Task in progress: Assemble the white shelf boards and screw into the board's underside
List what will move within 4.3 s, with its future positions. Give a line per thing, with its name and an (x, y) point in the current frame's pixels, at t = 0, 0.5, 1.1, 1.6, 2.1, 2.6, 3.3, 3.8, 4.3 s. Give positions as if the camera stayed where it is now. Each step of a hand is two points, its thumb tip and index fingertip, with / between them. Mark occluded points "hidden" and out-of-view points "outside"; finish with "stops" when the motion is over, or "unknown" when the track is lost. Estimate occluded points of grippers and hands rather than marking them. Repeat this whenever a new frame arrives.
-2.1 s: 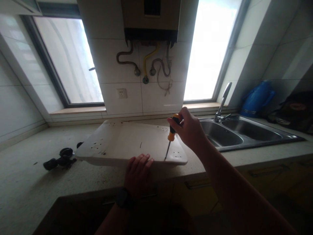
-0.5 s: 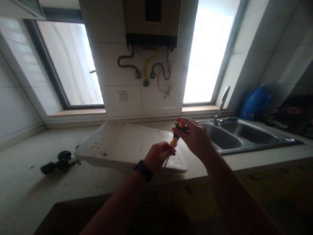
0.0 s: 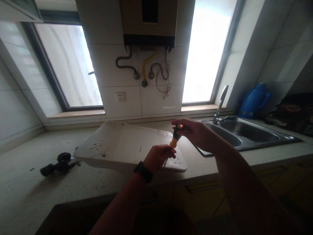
right hand: (178, 131)/(172, 123) (176, 131)/(177, 124) (183, 131)/(177, 125) (183, 132)/(176, 120) (186, 132)/(179, 120) (177, 133)/(181, 127) (178, 133)/(178, 126) (180, 131)/(179, 121) (179, 132)/(180, 122)

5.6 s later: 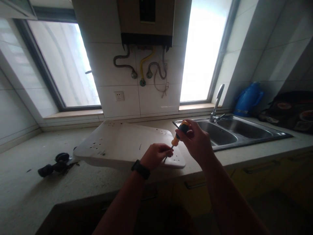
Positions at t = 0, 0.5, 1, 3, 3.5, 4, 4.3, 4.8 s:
white shelf board: (131, 144) (131, 144) (131, 144) (136, 143) (135, 144) (135, 144) (135, 147) (137, 152)
orange and black screwdriver: (175, 142) (174, 141) (174, 141) (190, 160) (189, 160) (188, 162) stops
left hand: (173, 153)/(174, 152) (173, 153)/(174, 153) (173, 153)/(174, 152) (158, 147)/(164, 148) (164, 152)/(168, 150) (171, 165)/(171, 149) (168, 175)/(170, 158) (161, 193)/(165, 173)
right hand: (177, 131)/(183, 123) (178, 132)/(179, 121) (177, 132)/(178, 117) (187, 145)/(186, 144) (186, 145)/(185, 144) unknown

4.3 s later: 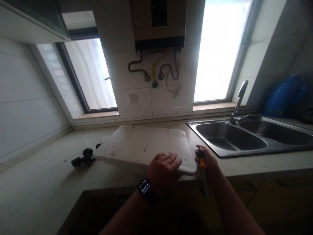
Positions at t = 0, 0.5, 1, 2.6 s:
white shelf board: (149, 148) (150, 152) (150, 156) (151, 155)
left hand: (181, 178)/(183, 161) (174, 195)/(178, 175) (163, 198)/(174, 180) (139, 183)/(128, 173)
right hand: (199, 149)/(197, 147) (198, 149)/(197, 147) (196, 148)/(194, 145) (195, 147)/(191, 145)

